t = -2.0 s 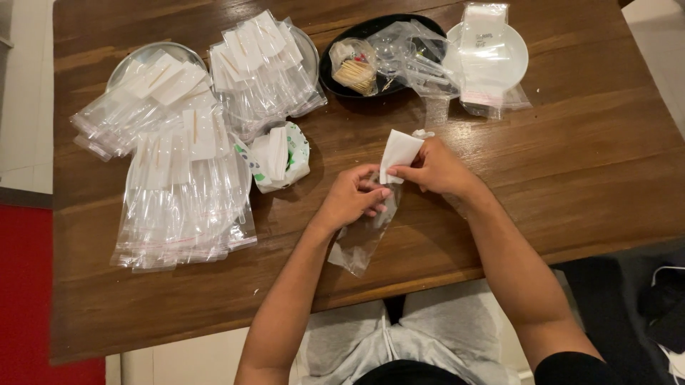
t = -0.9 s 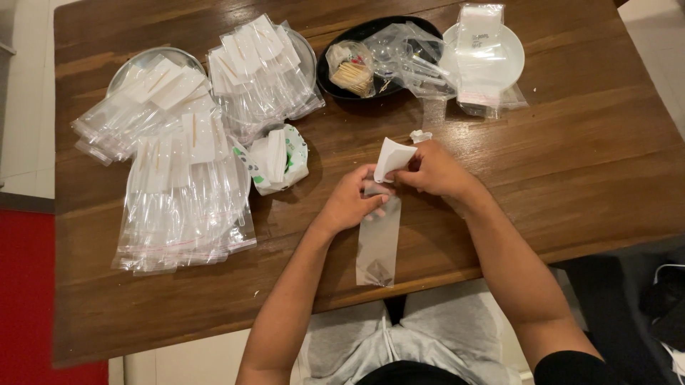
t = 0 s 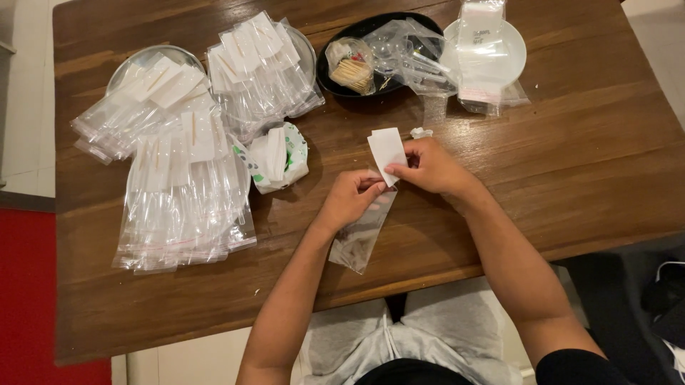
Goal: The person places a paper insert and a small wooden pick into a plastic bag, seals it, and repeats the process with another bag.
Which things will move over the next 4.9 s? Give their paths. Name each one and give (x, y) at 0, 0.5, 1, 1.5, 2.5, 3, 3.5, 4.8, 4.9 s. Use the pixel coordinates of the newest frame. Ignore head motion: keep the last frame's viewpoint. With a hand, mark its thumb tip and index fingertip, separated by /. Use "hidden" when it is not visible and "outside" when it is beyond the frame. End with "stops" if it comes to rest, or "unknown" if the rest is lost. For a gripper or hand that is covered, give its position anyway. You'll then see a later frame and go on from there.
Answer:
folded white paper napkin: (387, 155) (397, 145) (386, 154) (388, 153) (395, 152) (384, 155) (385, 150) (379, 152) (381, 147)
narrow clear plastic bag: (363, 229) (363, 222) (363, 224) (365, 225) (370, 227) (371, 230) (370, 229) (377, 229) (376, 229)
left hand: (387, 185)/(392, 179) (387, 189)/(385, 178) (387, 188)/(380, 177) (388, 189)/(383, 168) (390, 191)/(379, 159) (389, 189)/(373, 149) (389, 187)/(372, 147) (372, 168)/(366, 142) (373, 168)/(368, 143)
right hand: (390, 170)/(393, 167) (386, 164)/(392, 156) (380, 160)/(384, 158) (381, 175)/(379, 164) (390, 171)/(391, 162) (376, 178)/(386, 176) (378, 174)/(384, 171) (374, 173)/(390, 172) (375, 168)/(392, 167)

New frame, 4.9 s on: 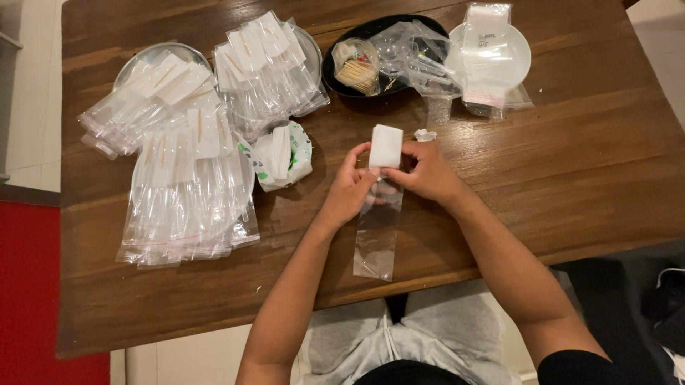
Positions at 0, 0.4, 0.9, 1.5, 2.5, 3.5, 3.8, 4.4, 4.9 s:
folded white paper napkin: (385, 148) (381, 154) (358, 140) (357, 147) (360, 165) (379, 177) (383, 188) (392, 203) (393, 200)
narrow clear plastic bag: (379, 229) (375, 231) (368, 219) (388, 220) (401, 214) (393, 204) (390, 204) (393, 205) (416, 182)
left hand: (377, 168)/(372, 144) (378, 173)/(370, 145) (362, 163)/(366, 154) (366, 169)/(368, 162) (366, 165)/(361, 155) (379, 170)/(371, 155) (382, 185)/(374, 164) (361, 181)/(374, 166) (323, 169)/(344, 151)
right hand: (379, 169)/(395, 168) (382, 172)/(392, 166) (376, 173)/(391, 162) (377, 182)/(380, 174) (384, 178)/(385, 173) (382, 172)/(388, 168) (380, 172)/(386, 168) (379, 174)/(385, 172) (402, 182)/(413, 181)

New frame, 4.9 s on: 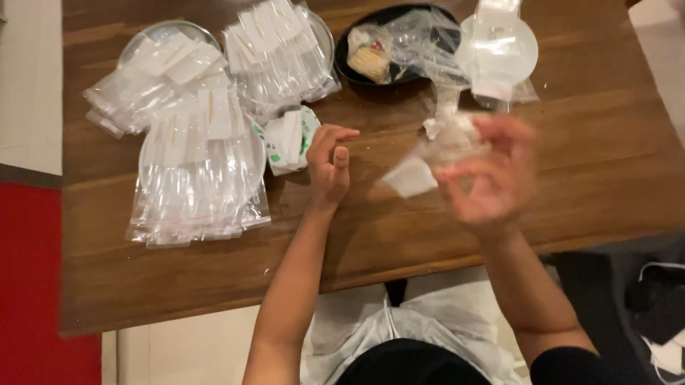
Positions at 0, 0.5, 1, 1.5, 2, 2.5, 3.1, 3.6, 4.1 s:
folded white paper napkin: (410, 178) (382, 197) (379, 191) (381, 191) (378, 190) (375, 199) stops
narrow clear plastic bag: (433, 160) (378, 168) (378, 162) (380, 161) (377, 160) (383, 168) stops
wooden toothpick: hidden hidden hidden hidden (389, 71) (396, 114) (405, 121) (405, 128) (405, 151)
left hand: (341, 147)/(360, 131) (379, 156)/(402, 152) (374, 144)/(401, 145) (376, 141)/(403, 145) (352, 128)/(401, 139) (365, 136)/(409, 147) (390, 155)/(407, 150) stops
right hand: (420, 160)/(431, 160) (372, 132)/(382, 125) (380, 61)/(370, 59) (370, 62)/(348, 59) (394, 74)/(392, 67) (405, 112)/(399, 111) (406, 135)/(406, 134) (406, 132)/(402, 120) (409, 142)/(407, 141)

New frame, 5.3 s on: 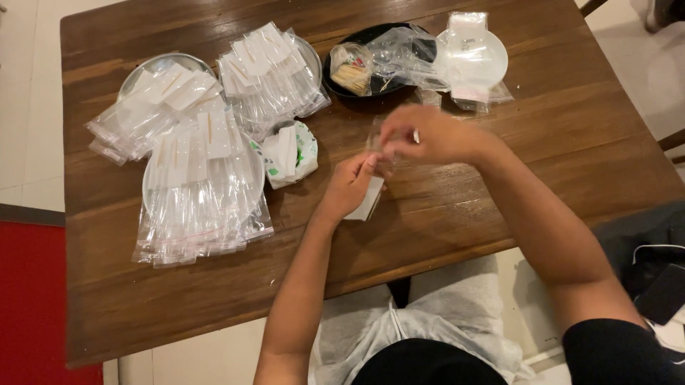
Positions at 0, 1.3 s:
folded white paper napkin: (365, 199) (320, 192)
narrow clear plastic bag: (371, 173) (333, 164)
left hand: (377, 157)/(390, 159) (379, 164)/(357, 137)
right hand: (390, 151)/(388, 151) (430, 81)/(434, 75)

